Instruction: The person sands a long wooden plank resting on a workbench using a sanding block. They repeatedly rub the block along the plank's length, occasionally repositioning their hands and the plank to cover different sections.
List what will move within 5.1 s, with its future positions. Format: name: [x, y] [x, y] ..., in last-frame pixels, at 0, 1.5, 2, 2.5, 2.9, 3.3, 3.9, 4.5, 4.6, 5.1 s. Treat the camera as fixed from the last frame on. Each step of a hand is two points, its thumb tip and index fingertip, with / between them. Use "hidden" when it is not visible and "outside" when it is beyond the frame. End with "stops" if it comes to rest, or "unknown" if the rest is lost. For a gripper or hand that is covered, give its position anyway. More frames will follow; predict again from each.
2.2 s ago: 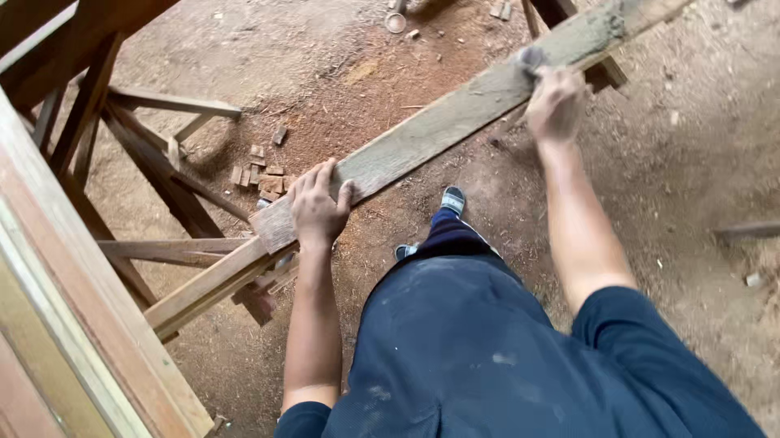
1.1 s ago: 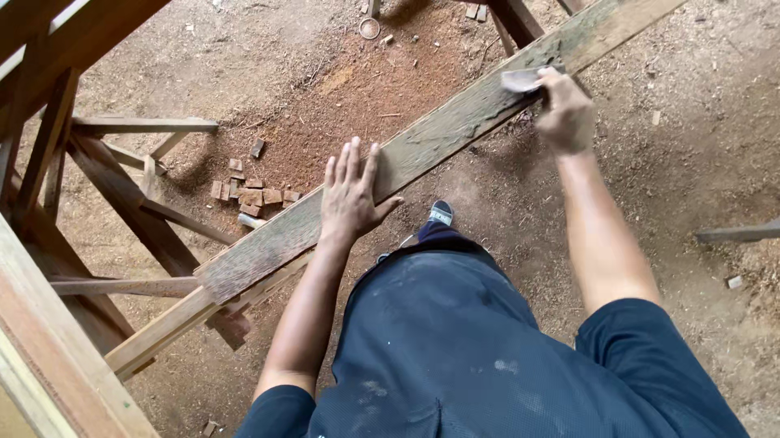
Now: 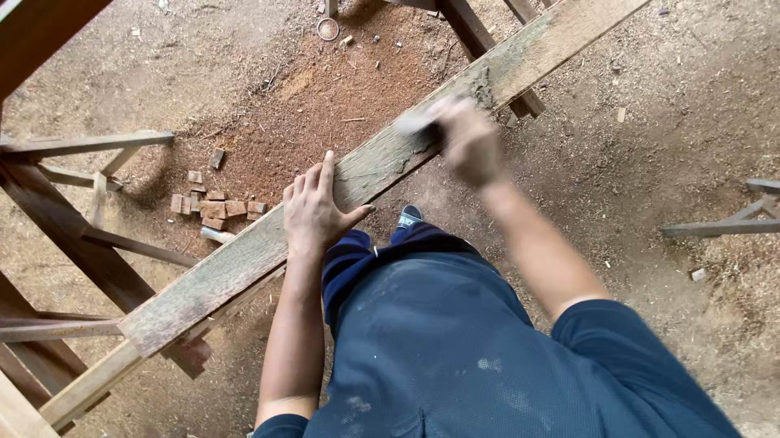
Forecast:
small gray sanding block: [417, 127] [499, 61] [520, 58] [477, 95] [487, 83] [485, 88] [514, 63] [511, 56] [471, 84] [441, 111]
left hand: [372, 212]/[325, 150] [417, 196]/[390, 124] stops
right hand: [442, 112]/[429, 112] [505, 71]/[506, 81] [519, 65]/[514, 76] [497, 101]/[492, 108] [511, 88]/[503, 94] [504, 95]/[496, 107] [512, 73]/[493, 80] [510, 67]/[504, 75] [486, 87]/[478, 108] [456, 90]/[470, 110]

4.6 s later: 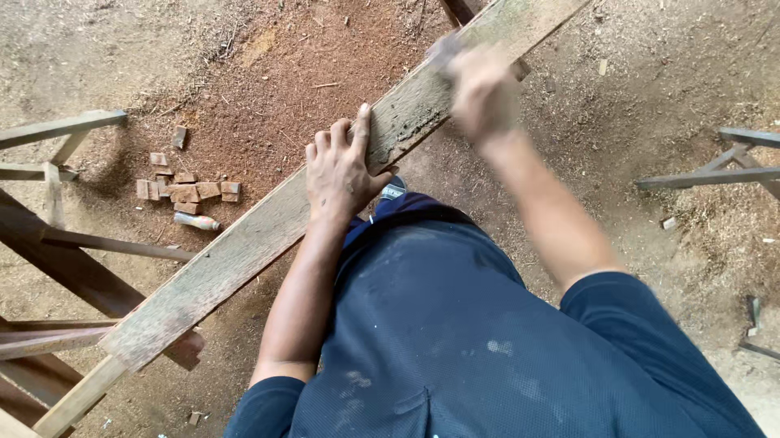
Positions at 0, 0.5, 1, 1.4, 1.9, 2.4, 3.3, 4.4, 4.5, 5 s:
small gray sanding block: [445, 54] [413, 86] outside [488, 40] [380, 135] [389, 109] [435, 57] [408, 113] [404, 115] [360, 136]
left hand: [391, 181]/[360, 102] [391, 179]/[360, 102] [386, 189]/[356, 114] [385, 179]/[356, 105] [384, 177]/[357, 102] [387, 181]/[344, 103] [346, 210]/[300, 144] [342, 211]/[299, 147] [342, 210]/[300, 146] [327, 227]/[260, 166]
right hand: [462, 57]/[454, 80] [428, 63]/[445, 83] outside/[491, 6] [463, 68]/[448, 82] [401, 138]/[383, 133] [406, 118]/[399, 117] [457, 61]/[444, 64] [429, 116]/[413, 129] [411, 123]/[397, 130] [374, 133]/[366, 145]

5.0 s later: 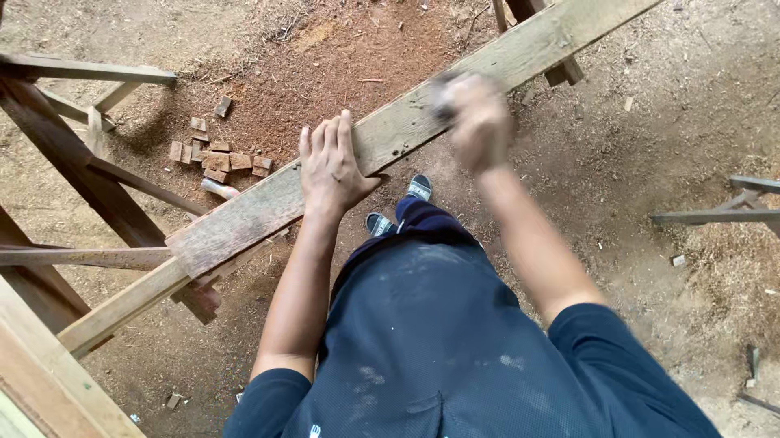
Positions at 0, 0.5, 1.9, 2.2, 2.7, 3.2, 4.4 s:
small gray sanding block: [444, 94] [407, 122] [543, 18] [536, 46] [550, 54] [541, 42] [361, 248]
left hand: [382, 182]/[338, 106] [382, 183]/[339, 122] [439, 145]/[409, 80] [430, 152]/[404, 86] [439, 151]/[407, 84] [437, 146]/[409, 74] [294, 146]/[281, 144]
right hand: [460, 91]/[445, 105] [427, 117]/[420, 127] [518, 13]/[510, 30] [531, 48]/[517, 70] [549, 57]/[528, 58] [543, 46]/[521, 47] [387, 211]/[364, 210]

